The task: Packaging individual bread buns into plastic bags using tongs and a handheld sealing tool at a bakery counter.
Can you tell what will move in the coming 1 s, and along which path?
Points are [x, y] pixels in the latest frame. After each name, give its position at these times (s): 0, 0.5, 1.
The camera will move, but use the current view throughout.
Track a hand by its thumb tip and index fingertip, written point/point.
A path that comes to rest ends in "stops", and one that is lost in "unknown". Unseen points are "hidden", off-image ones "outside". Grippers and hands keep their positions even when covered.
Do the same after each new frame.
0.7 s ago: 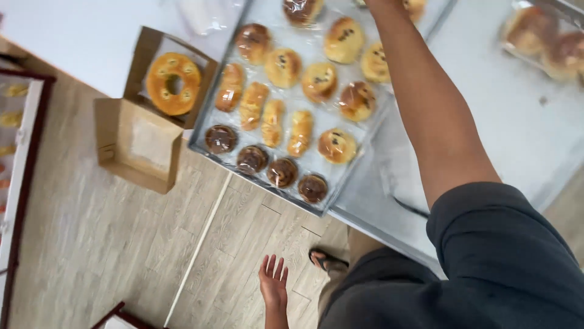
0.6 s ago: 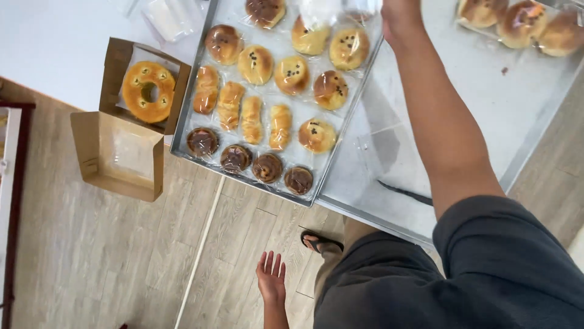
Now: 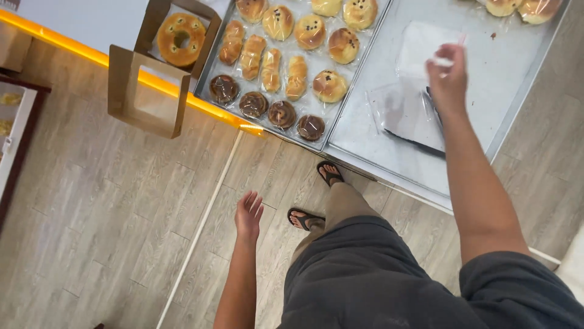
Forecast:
metal tray of bagged buns: [292, 50] [301, 43] [300, 35]
left hand: [245, 197]/[251, 192] [262, 142]/[269, 135] [264, 137]/[273, 131]
right hand: [431, 62]/[440, 51] outside outside

